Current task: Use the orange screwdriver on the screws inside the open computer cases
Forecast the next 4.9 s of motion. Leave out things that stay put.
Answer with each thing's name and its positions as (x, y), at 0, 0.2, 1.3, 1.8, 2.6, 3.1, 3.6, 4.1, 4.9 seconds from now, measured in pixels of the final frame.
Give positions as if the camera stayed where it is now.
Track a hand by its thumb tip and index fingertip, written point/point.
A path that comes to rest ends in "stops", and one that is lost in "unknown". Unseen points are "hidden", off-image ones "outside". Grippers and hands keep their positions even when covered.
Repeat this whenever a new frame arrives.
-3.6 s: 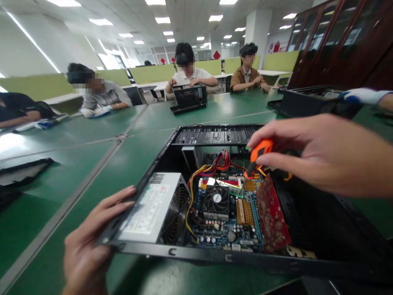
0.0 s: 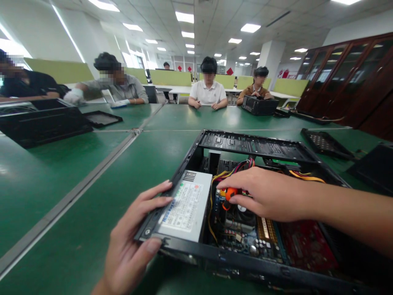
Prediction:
orange and black screwdriver: (229, 197) (232, 174) (331, 132) (291, 173) (260, 204) (140, 173) (220, 203) (253, 212) (222, 191)
open computer case with silver power supply and red card: (246, 209) (246, 207) (244, 207) (250, 205) (176, 181) (75, 171) stops
left hand: (160, 235)/(170, 205) (159, 237)/(169, 206) (155, 230)/(167, 202) (282, 223)/(248, 184) (233, 159)/(215, 167) (122, 195)/(113, 179) (184, 194)/(178, 176) (255, 221)/(251, 203) (210, 183)/(209, 186)
right hand: (231, 196)/(219, 191) (234, 179)/(225, 176) (334, 134)/(296, 100) unknown

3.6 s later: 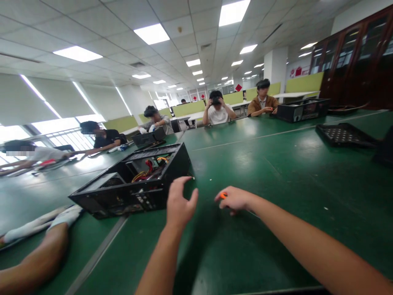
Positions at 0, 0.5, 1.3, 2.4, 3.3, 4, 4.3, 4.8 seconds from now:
orange and black screwdriver: (224, 197) (250, 202) (226, 188) (234, 189) (230, 195) (250, 203) (240, 187) (238, 192)
left hand: (195, 188)/(191, 177) (250, 207)/(249, 195) (215, 182)/(217, 185) (182, 183)/(171, 178) (239, 191)/(237, 189) (253, 216)/(253, 210) (233, 191)/(234, 192) (235, 193)/(233, 193)
right hand: (214, 202)/(214, 199) (255, 214)/(241, 206) (242, 196)/(238, 203) (243, 195)/(244, 202) (241, 199)/(243, 203) (247, 193)/(253, 196) (250, 184)/(253, 189) (250, 195)/(250, 197)

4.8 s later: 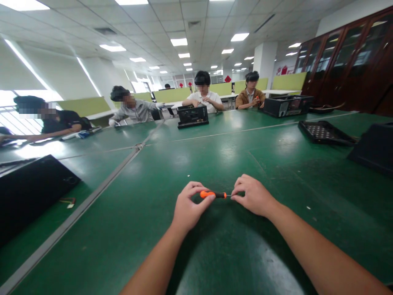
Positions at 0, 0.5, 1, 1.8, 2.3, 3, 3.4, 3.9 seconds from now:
orange and black screwdriver: (218, 195) (221, 199) (223, 200) (224, 199) (222, 196) (226, 200) (226, 194) (227, 201)
left hand: (214, 198)/(212, 197) (211, 194)/(211, 194) (216, 211)/(213, 206) (217, 206)/(214, 202) (215, 198)/(214, 194) (220, 210)/(217, 205) (215, 199)/(215, 195) (219, 210)/(218, 204)
right hand: (232, 198)/(232, 200) (235, 209)/(238, 210) (239, 194)/(240, 196) (237, 198)/(236, 201) (232, 201)/(233, 203) (237, 191)/(235, 195) (235, 194)/(235, 196) (239, 195)/(238, 198)

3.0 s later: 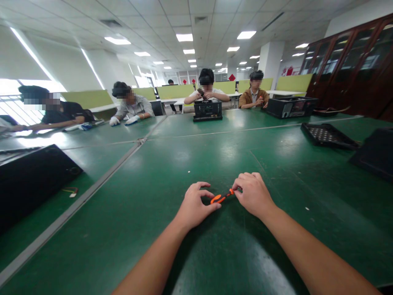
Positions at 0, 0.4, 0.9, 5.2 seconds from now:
left hand: (219, 206)/(215, 201) (214, 195)/(214, 191) (218, 206)/(217, 200) unknown

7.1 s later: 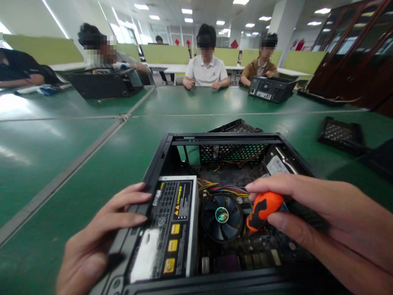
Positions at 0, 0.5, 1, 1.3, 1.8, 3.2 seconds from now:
orange and black screwdriver: (262, 211) (255, 212) (238, 214) (213, 219) (207, 231) (212, 179)
open computer case with black and yellow labelled power supply: hidden (221, 218) (218, 220) (209, 222) (211, 222) (196, 230)
right hand: (275, 218)/(252, 195) (269, 222)/(249, 204) (255, 225)/(231, 202) (231, 220)/(203, 213) (219, 237)/(196, 230) (220, 180)/(203, 163)

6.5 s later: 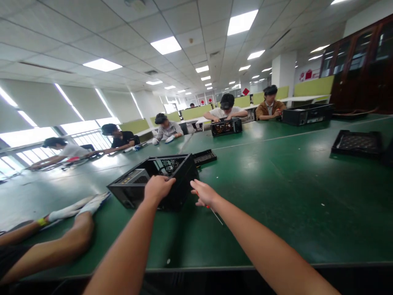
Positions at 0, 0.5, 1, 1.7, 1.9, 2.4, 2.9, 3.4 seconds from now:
orange and black screwdriver: (211, 208) (266, 190) (246, 192) (239, 190) (240, 190) (237, 190) (238, 185) (240, 183)
open computer case with black and yellow labelled power supply: (155, 182) (153, 172) stops
black case front panel: (204, 157) (150, 166) stops
left hand: (175, 179)/(169, 188) (213, 175)/(209, 165) (247, 192)/(247, 185) (242, 181)/(240, 192) (242, 181)/(241, 192) (238, 179)/(241, 189) (238, 180)/(238, 183) (242, 186)/(241, 185)
right hand: (191, 185)/(191, 184) (250, 175)/(247, 176) (243, 177)/(241, 191) (236, 196)/(241, 204) (235, 196)/(242, 205) (237, 185)/(240, 203) (242, 180)/(238, 196) (240, 190)/(237, 186)

